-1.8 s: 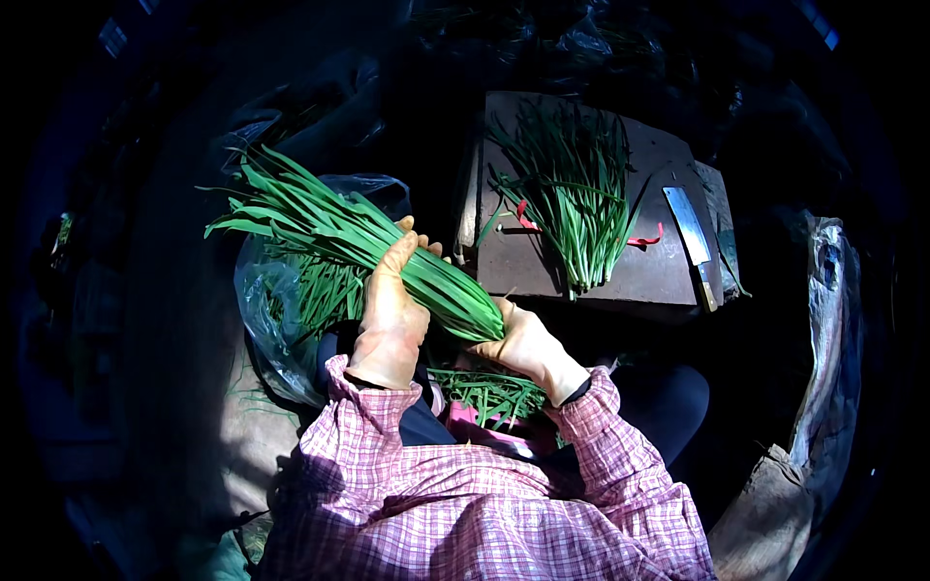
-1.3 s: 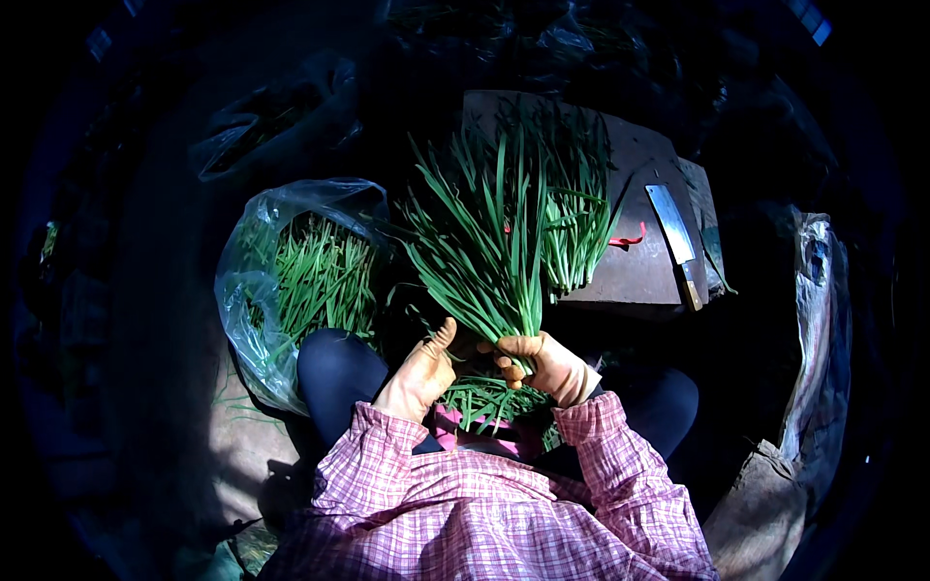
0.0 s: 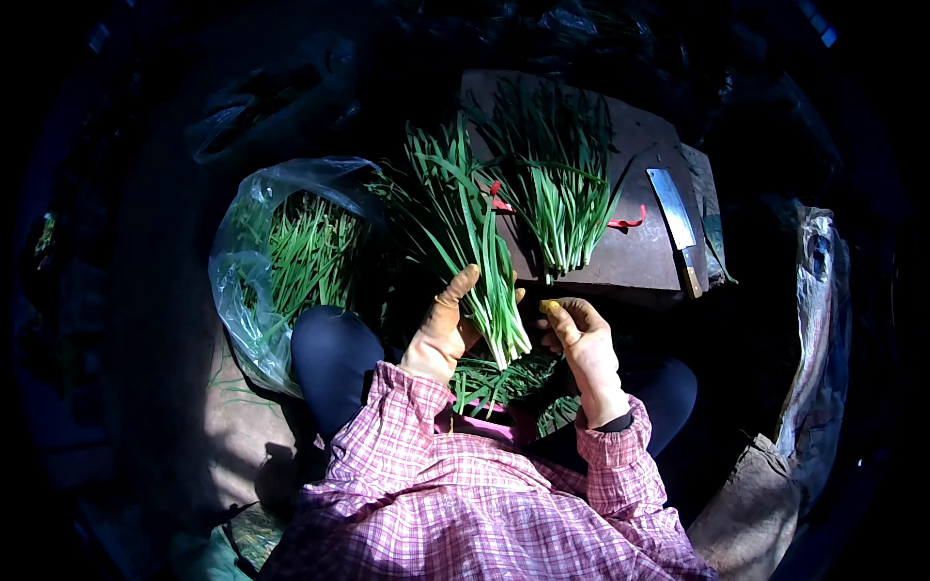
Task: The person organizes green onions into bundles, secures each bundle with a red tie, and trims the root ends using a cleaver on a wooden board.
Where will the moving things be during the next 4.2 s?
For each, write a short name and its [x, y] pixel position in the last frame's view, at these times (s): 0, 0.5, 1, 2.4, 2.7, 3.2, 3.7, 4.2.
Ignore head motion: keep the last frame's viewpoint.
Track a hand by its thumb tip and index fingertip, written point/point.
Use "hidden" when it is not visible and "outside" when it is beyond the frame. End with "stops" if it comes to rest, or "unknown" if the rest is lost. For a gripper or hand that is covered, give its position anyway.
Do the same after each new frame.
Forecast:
bunch of green onions: [468, 244] [451, 239] [434, 239] [420, 224] [423, 221] [430, 213] [376, 206] [380, 201]
single green onion leaf: hidden [523, 279] [549, 336] hidden hidden hidden hidden hidden
left hand: [471, 269]/[499, 263] [478, 277]/[493, 276] [470, 261]/[470, 259] [459, 251]/[462, 233] [454, 249]/[460, 242] [467, 271]/[485, 248] [463, 265]/[459, 246] [456, 252]/[451, 233]
right hand: [549, 306]/[540, 309] [504, 309]/[511, 306] [545, 417]/[536, 402] [547, 301]/[547, 288] [512, 352]/[515, 344] [483, 330]/[511, 286] [540, 333]/[546, 306] [537, 364]/[537, 356]

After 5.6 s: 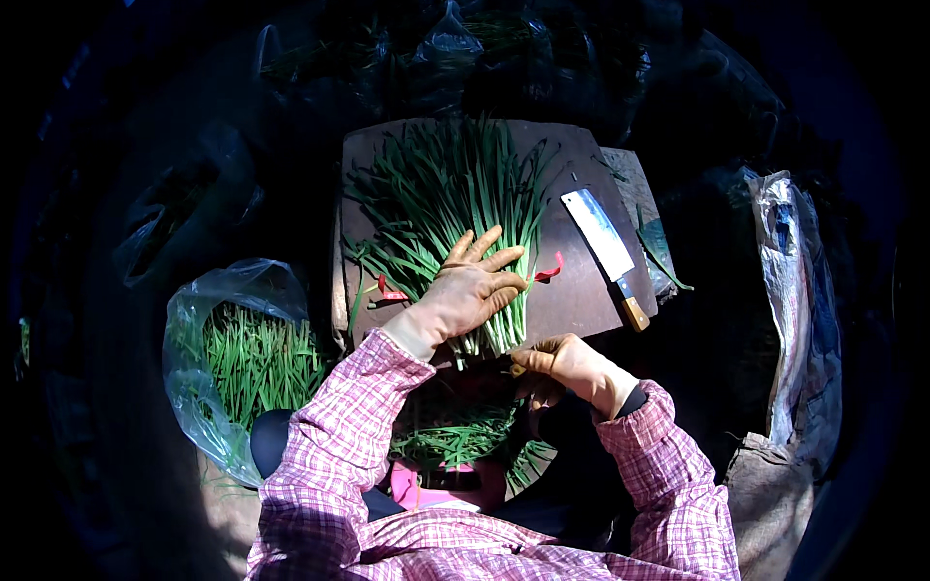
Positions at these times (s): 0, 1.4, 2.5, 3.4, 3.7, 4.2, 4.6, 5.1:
bunch of green onions: hidden [278, 362] [265, 367] [228, 373] [230, 373] [248, 385] [180, 309] [195, 363]
left hand: [518, 294]/[522, 286] [292, 358]/[276, 336] [276, 378]/[265, 364] [226, 375]/[220, 361] [195, 370]/[212, 359] [303, 416]/[313, 421] [308, 437]/[313, 430] [252, 412]/[320, 386]
right hand: [516, 353]/[517, 372] [318, 390]/[314, 384] [281, 358]/[284, 347] [232, 395]/[225, 338] [221, 419]/[208, 403] [220, 437]/[212, 420] [177, 234]/[187, 208] [220, 421]/[218, 388]

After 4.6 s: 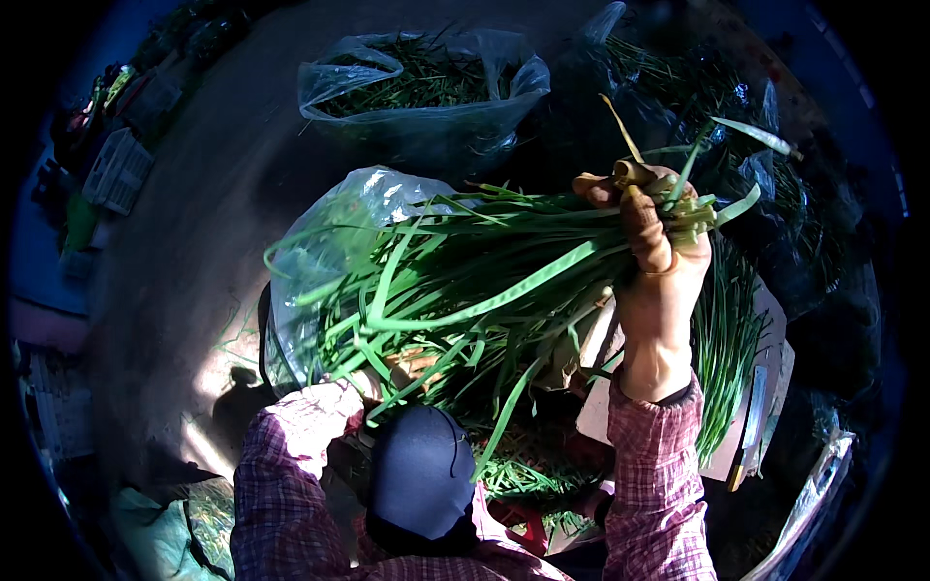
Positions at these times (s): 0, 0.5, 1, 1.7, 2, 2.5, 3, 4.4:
bunch of green onions: [516, 261] [623, 421] [574, 400] [561, 271] [525, 415] [481, 428] [483, 428] [509, 487]
left hand: [404, 404]/[412, 399] [502, 434]/[598, 444] [614, 449]/[617, 416] [602, 319]/[599, 271] [537, 416]/[541, 352] [475, 424]/[474, 357] [481, 414]/[479, 354] [504, 492]/[480, 463]
right hand: [648, 204]/[646, 173] [612, 503]/[618, 458] outside/[650, 525] [732, 450]/[743, 407] [608, 469]/[624, 429] [614, 479]/[635, 463] [581, 493]/[596, 481] [551, 503]/[558, 482]

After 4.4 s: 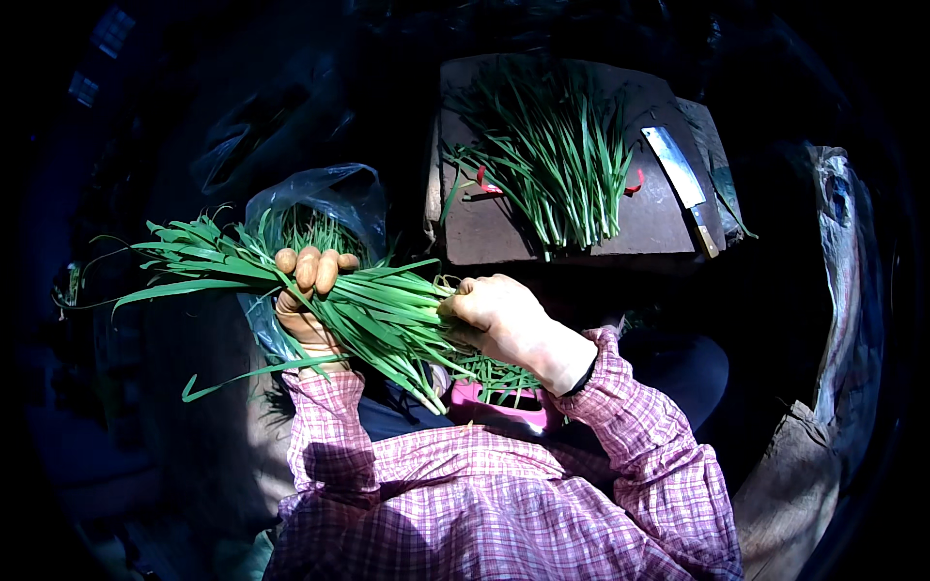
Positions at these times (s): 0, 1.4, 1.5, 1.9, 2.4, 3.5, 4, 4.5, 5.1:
bunch of green onions: [323, 290] [330, 286] [315, 292] [314, 294] [320, 293] [336, 288] [312, 288] [327, 278] [336, 278]
left hand: [306, 287]/[288, 276] [325, 293]/[298, 265] [308, 297]/[283, 277] [294, 309]/[277, 282] [302, 290]/[278, 268] [317, 285]/[297, 258] [292, 284]/[273, 257] [295, 246]/[297, 240] [310, 251]/[311, 247]
right hand: [456, 335]/[448, 311] [491, 319]/[493, 298] [515, 309]/[523, 294] [470, 346]/[431, 274] [523, 295]/[521, 280] [501, 318]/[508, 308] [502, 313]/[515, 260] [551, 258]/[547, 267] [500, 290]/[498, 287]

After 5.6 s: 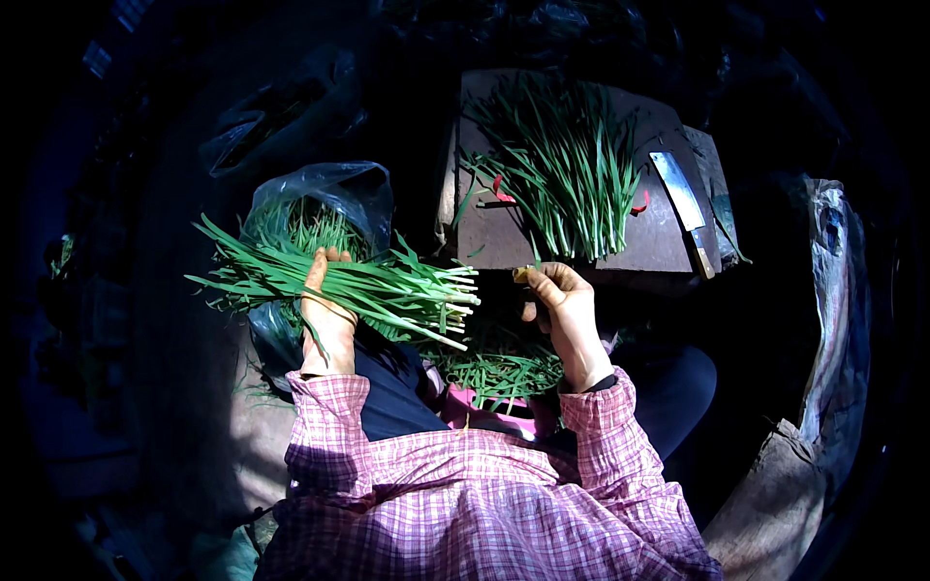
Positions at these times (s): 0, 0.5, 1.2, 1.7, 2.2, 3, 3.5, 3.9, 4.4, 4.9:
left hand: [320, 255]/[322, 249] [327, 254]/[331, 254] [315, 263]/[320, 260] [315, 259]/[325, 254] [325, 250]/[329, 251] [310, 251]/[317, 248] [320, 251]/[326, 245] [299, 252]/[305, 249] [318, 254]/[327, 247] [300, 258]/[306, 250]
right hand: [530, 269]/[527, 274] [465, 310]/[471, 316] [516, 272]/[526, 276] [504, 269]/[501, 274] [469, 290]/[476, 285] [526, 280]/[516, 280] [491, 287]/[497, 259] [553, 298]/[548, 278] [491, 265]/[486, 266] [504, 292]/[506, 281]

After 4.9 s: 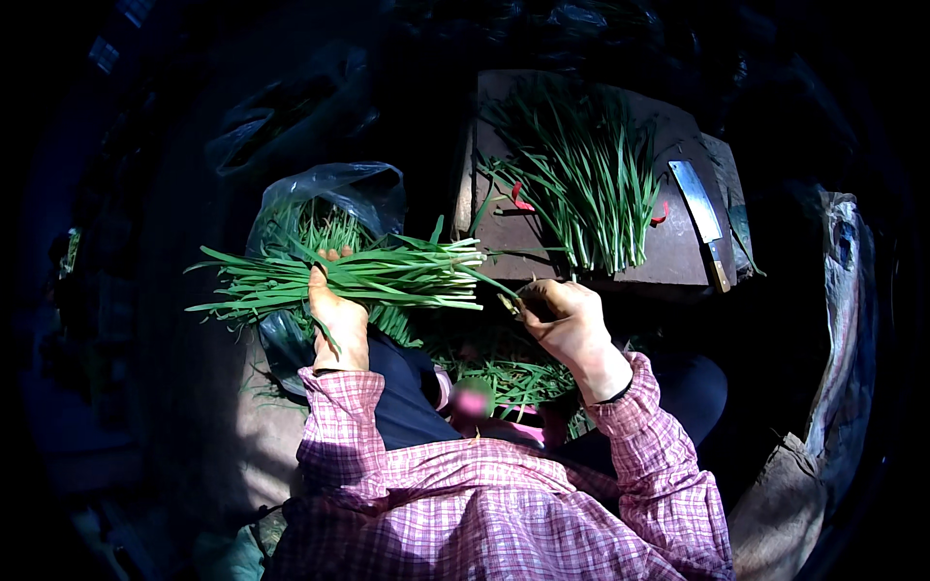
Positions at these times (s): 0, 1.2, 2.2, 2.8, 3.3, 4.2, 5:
bunch of green onions: [349, 277] [338, 270] [344, 268] [337, 292] [349, 290] [341, 290] [309, 251]
left hand: [313, 260]/[319, 252] [300, 250]/[310, 245] [303, 246]/[314, 242] [283, 264]/[289, 255] [297, 257]/[305, 244] [293, 263]/[300, 250] [262, 233]/[269, 223]
right hand: [524, 304]/[527, 292] [540, 317]/[543, 320] [461, 281]/[462, 274] [514, 308]/[535, 307] [539, 298]/[544, 293] [516, 325]/[515, 311] [511, 341]/[521, 333]

